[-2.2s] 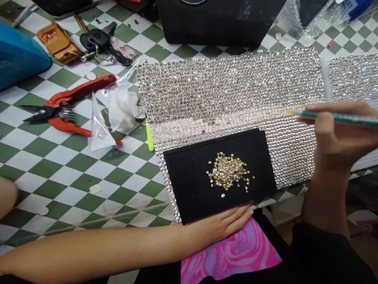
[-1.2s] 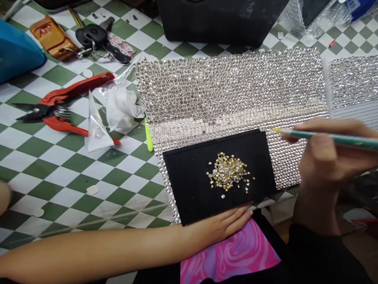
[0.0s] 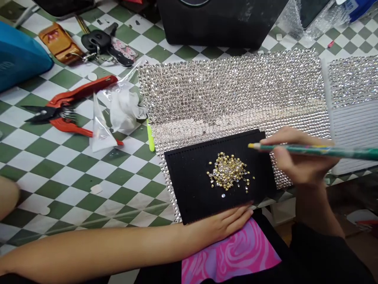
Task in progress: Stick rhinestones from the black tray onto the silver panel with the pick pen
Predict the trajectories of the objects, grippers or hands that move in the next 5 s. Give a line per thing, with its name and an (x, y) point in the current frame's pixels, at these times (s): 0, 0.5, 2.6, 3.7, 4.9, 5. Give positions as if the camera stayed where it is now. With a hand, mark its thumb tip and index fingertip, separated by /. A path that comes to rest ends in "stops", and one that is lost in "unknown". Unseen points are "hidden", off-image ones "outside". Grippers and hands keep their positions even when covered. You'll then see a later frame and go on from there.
green pick pen with yellow tip: (316, 151) (295, 165) (376, 134) (333, 113) (295, 174) (290, 174)
right hand: (272, 144)/(263, 142) (248, 162)/(238, 159) outside/(361, 131) (309, 106)/(297, 106) (245, 166)/(237, 161) (244, 166)/(236, 161)

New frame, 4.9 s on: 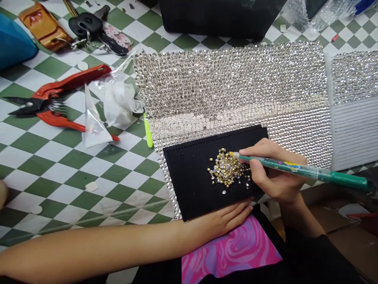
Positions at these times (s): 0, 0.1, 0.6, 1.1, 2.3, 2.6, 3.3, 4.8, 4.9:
green pick pen with yellow tip: (298, 170) (293, 170) (290, 169) (310, 160) (336, 113) (331, 112) (332, 113) (291, 170) (286, 169)
right hand: (246, 162)/(239, 157) (245, 162)/(237, 157) (243, 162)/(235, 158) (259, 149)/(252, 143) (313, 106)/(307, 101) (303, 104)/(297, 99) (305, 104)/(296, 98) (253, 158)/(249, 150) (247, 159)/(244, 152)

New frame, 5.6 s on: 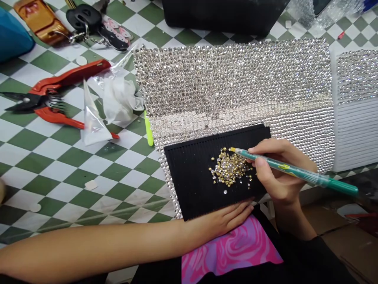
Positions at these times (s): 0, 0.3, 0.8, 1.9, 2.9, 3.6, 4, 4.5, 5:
green pick pen with yellow tip: (294, 170) (328, 143) (331, 120) (292, 175) (328, 121) (316, 162) (302, 178) (312, 171) (324, 128)
right hand: (253, 160)/(249, 153) (300, 129)/(298, 123) (303, 107)/(298, 104) (249, 164)/(244, 163) (305, 106)/(297, 107) (282, 145)/(278, 140) (256, 164)/(249, 163) (271, 156)/(265, 154) (299, 112)/(294, 108)

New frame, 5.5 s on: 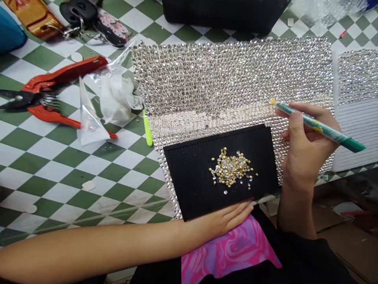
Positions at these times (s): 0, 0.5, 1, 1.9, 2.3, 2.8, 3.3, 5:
green pick pen with yellow tip: (317, 125) (309, 180) (328, 135) (313, 166) (306, 180) (307, 178) (321, 145) (323, 127)
right hand: (295, 113)/(288, 106) (268, 162)/(264, 156) (302, 127)/(302, 121) unknown

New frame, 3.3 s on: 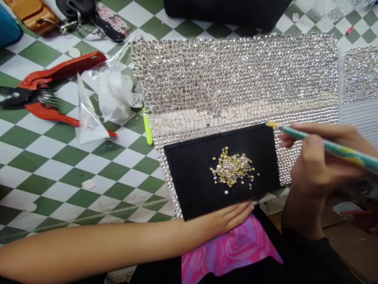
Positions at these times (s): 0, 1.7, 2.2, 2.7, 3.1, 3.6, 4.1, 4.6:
green pick pen with yellow tip: (327, 145) (328, 127) (313, 176) (312, 179) (322, 151) (323, 111) (319, 157) (309, 177)
right hand: (301, 133)/(295, 123) (302, 118)/(295, 107) (270, 161)/(257, 157) (268, 163)/(257, 159) (289, 140)/(280, 134) (290, 102)/(283, 100) (284, 141)/(273, 138) (261, 160)/(251, 159)

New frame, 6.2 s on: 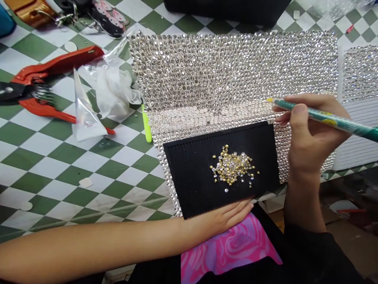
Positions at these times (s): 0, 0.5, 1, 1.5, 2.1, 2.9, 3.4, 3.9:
green pick pen with yellow tip: (324, 118) (323, 120) (310, 177) (325, 127) (321, 120) (314, 165) (311, 119) (317, 123)
right hand: (295, 105)/(290, 99) (289, 107)/(283, 102) (260, 162)/(250, 161) (299, 119)/(287, 113) (290, 108)/(282, 102) (283, 149)/(272, 142) (280, 108)/(272, 103) (288, 115)/(279, 105)

